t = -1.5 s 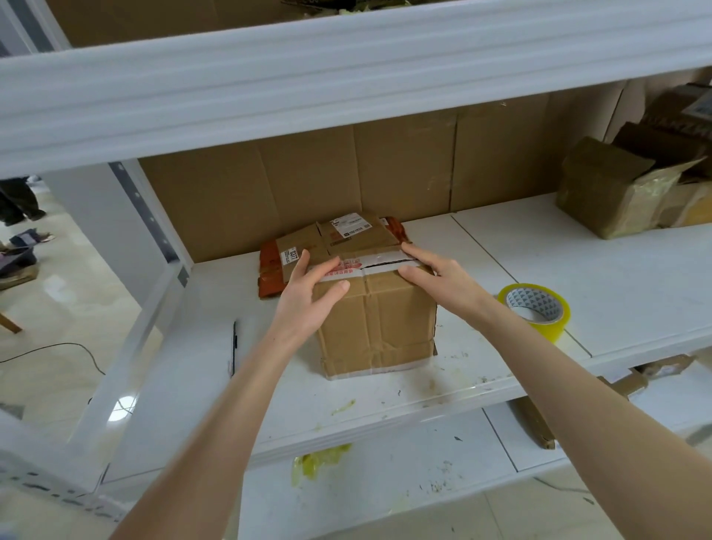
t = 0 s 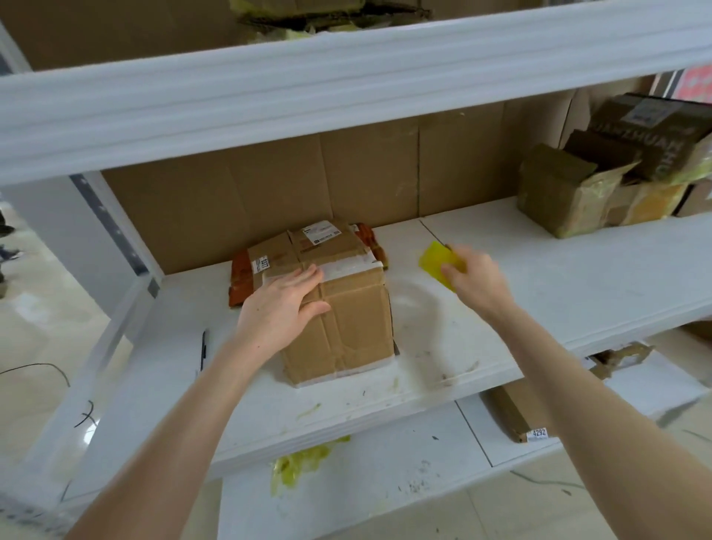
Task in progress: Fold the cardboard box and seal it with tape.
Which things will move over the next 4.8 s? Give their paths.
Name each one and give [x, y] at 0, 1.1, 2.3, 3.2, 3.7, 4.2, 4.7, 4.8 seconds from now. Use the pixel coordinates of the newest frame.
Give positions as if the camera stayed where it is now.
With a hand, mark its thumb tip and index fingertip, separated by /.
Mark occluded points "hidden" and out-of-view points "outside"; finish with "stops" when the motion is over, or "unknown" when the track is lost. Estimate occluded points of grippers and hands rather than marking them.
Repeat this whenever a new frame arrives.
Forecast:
yellow tape roll: [443, 266] [314, 241] [311, 248] [305, 248] [303, 247] [382, 233] [389, 235] [414, 242]
left hand: [331, 299]/[324, 260] [251, 257]/[255, 282] [318, 298]/[281, 268] [251, 290]/[257, 292] [315, 301]/[287, 263] [322, 302]/[302, 258] [360, 307]/[334, 258] [358, 307]/[336, 259]
right hand: [447, 267]/[442, 248] [322, 241]/[318, 205] [313, 244]/[296, 205] [321, 244]/[305, 211] [329, 258]/[323, 214] [380, 218]/[352, 192] [405, 235]/[398, 202] [424, 233]/[408, 196]

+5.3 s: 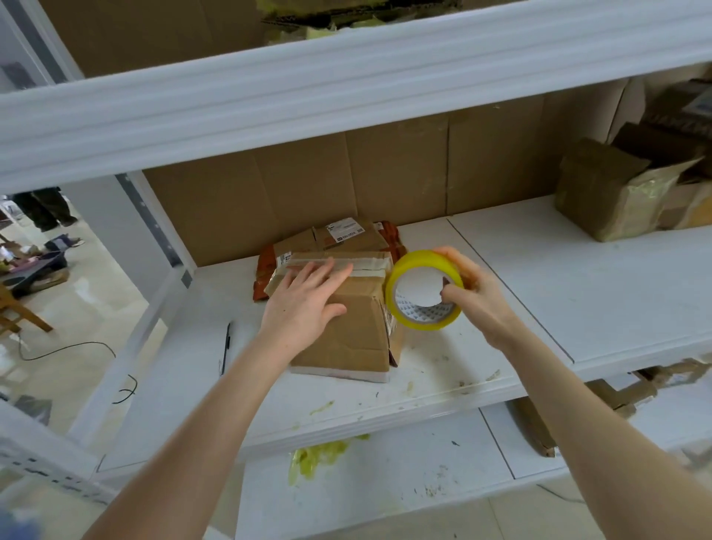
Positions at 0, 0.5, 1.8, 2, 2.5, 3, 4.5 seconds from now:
small brown cardboard box: [342, 314] [332, 311] [328, 305] [328, 305] [328, 305] [324, 302] [337, 296]
yellow tape roll: [425, 291] [413, 309] [401, 332] [402, 332] [406, 334] [411, 336] [435, 335]
slim utility knife: [226, 347] [226, 347] [226, 347] [230, 339] [242, 318] [383, 269] [384, 292]
left hand: [349, 302]/[347, 259] [372, 309]/[370, 260] [267, 320]/[267, 306] [243, 338]/[226, 329] [238, 326]/[238, 321] [374, 271]/[370, 273] [362, 295]/[375, 286]
right hand: [444, 295]/[426, 257] [423, 275]/[417, 284] [386, 294]/[384, 291] [386, 294]/[386, 291] [392, 297]/[394, 291] [394, 297]/[402, 296] [419, 293]/[416, 298]

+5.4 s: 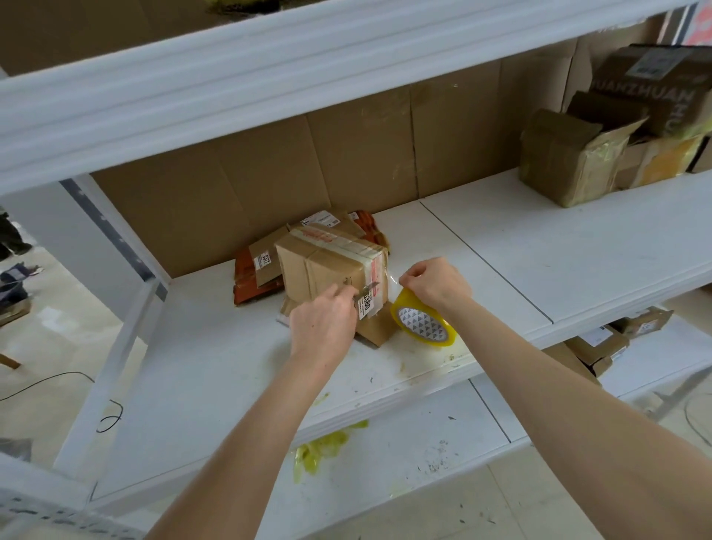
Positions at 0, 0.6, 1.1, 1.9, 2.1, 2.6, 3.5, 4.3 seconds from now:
small brown cardboard box: [332, 281] [337, 284] [335, 280] [337, 280] [333, 287] [342, 300] [352, 290] [357, 301]
yellow tape roll: [424, 318] [426, 318] [420, 273] [413, 266] [399, 279] [415, 286] [423, 273] [425, 280]
slim utility knife: [365, 289] [362, 270] [280, 300] [252, 366] stops
left hand: [348, 297]/[356, 287] [350, 282]/[350, 274] [272, 316]/[273, 308] [370, 265]/[369, 250] [353, 289]/[355, 265] [353, 307]/[355, 280] [372, 282]/[352, 250] [369, 244]/[387, 253]
right hand: [403, 275]/[400, 282] [413, 273]/[407, 280] [421, 239]/[422, 233] [412, 246]/[417, 227] [393, 258]/[391, 243] [411, 262]/[410, 248] [413, 247]/[406, 232] [405, 269]/[419, 277]

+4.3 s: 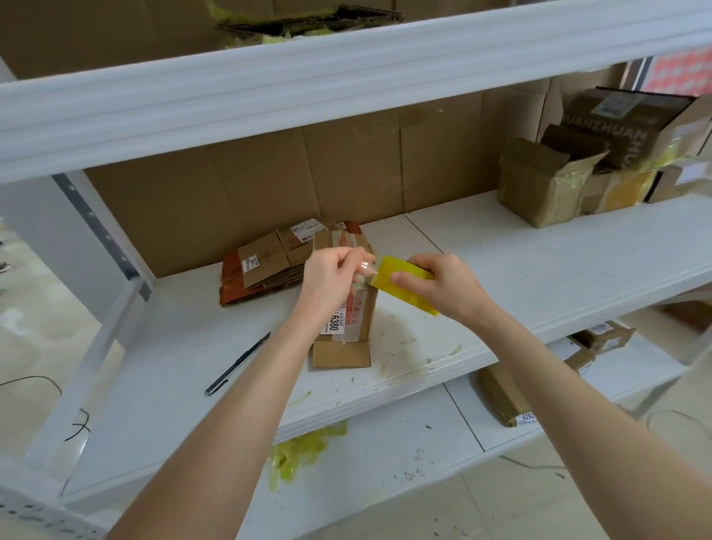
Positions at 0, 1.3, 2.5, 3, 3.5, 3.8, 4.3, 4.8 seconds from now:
small brown cardboard box: [343, 301] [307, 289] [356, 284] [367, 283] stops
yellow tape roll: [406, 284] [370, 278] [392, 255] [407, 259] [420, 253] [408, 241] [430, 277] [453, 287]
left hand: [356, 248]/[372, 257] [301, 265]/[297, 251] [323, 280]/[323, 256] [350, 292]/[357, 265] [360, 276]/[361, 248] [379, 225]/[376, 214] [343, 262]/[350, 265] [291, 278]/[298, 280]
right hand: [388, 272]/[401, 281] [372, 246]/[379, 254] [396, 238]/[391, 245] [408, 241]/[405, 251] [420, 238]/[417, 251] [409, 233]/[405, 238] [417, 275]/[427, 278] [435, 272]/[437, 275]

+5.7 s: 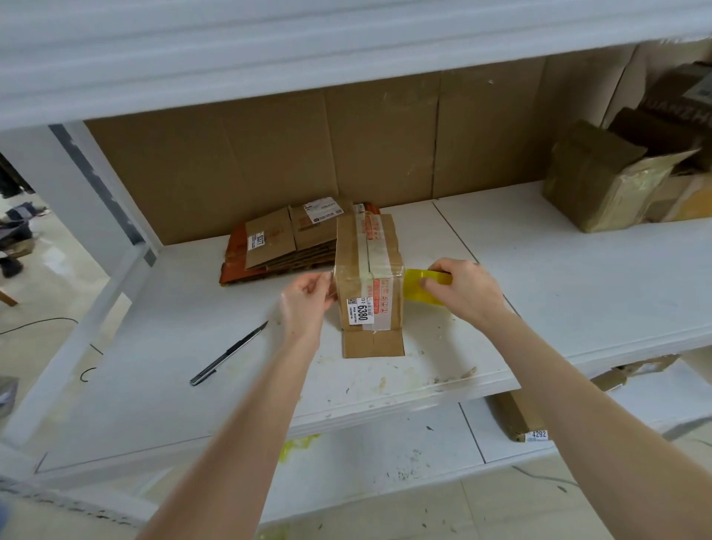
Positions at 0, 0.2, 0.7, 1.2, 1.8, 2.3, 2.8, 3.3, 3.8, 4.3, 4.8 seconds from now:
yellow tape roll: [429, 287] [426, 284] [432, 291] [447, 288] [429, 289] [435, 292] [445, 293] [457, 288] [452, 287] [452, 288] [474, 300]
slim utility knife: [229, 353] [229, 353] [229, 353] [229, 353] [229, 353] [258, 331] [413, 247] [410, 257] [419, 248] [419, 273] [409, 296]
left hand: [327, 276]/[329, 273] [330, 270]/[325, 258] [351, 279]/[353, 253] [340, 294]/[365, 260] [329, 292]/[325, 254] [237, 344]/[247, 338] [397, 256]/[394, 252] [395, 267]/[391, 267] [400, 258]/[397, 255] [395, 303]/[411, 274] [387, 318]/[393, 309]
right hand: [422, 276]/[427, 272] [419, 272]/[423, 272] [418, 283]/[425, 283] [432, 281]/[439, 271] [409, 271]/[414, 263] [419, 266]/[417, 263] [418, 269]/[424, 256] [435, 271]/[441, 260] [433, 263]/[437, 266] [438, 262]/[437, 268] [456, 259]/[452, 266]

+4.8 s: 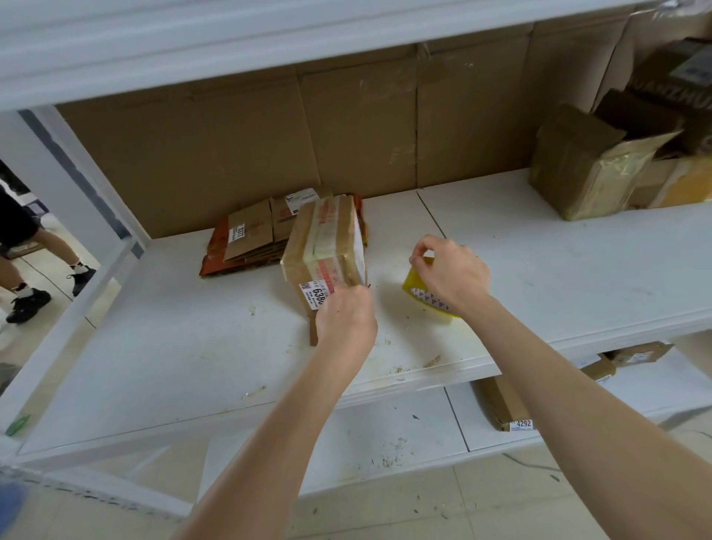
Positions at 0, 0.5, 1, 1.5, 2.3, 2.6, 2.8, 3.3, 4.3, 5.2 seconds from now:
small brown cardboard box: [326, 258] [326, 258] [326, 258] [326, 258] [326, 258] [326, 258] [326, 258] [332, 266] [329, 264] [321, 272]
yellow tape roll: [432, 289] [411, 294] [392, 311] [264, 351] [286, 265] [389, 278] [400, 284] [421, 301] stops
slim utility knife: [368, 286] [315, 255] [245, 312] hidden hidden [185, 322] stops
left hand: [349, 308]/[358, 299] [310, 280]/[307, 266] [243, 320]/[244, 309] [226, 287]/[231, 286] [279, 220]/[280, 230] [257, 259]/[271, 244] [262, 272]/[269, 248] [320, 275]/[310, 257] [321, 262]/[293, 238] [354, 251]/[310, 221]
right hand: [419, 249]/[416, 256] [406, 250]/[408, 252] [411, 264]/[408, 266] [290, 304]/[286, 307] [309, 243]/[314, 213] [395, 269]/[401, 247] [405, 272]/[403, 257] [336, 276]/[355, 260] [323, 265]/[365, 265] [355, 297]/[364, 284]

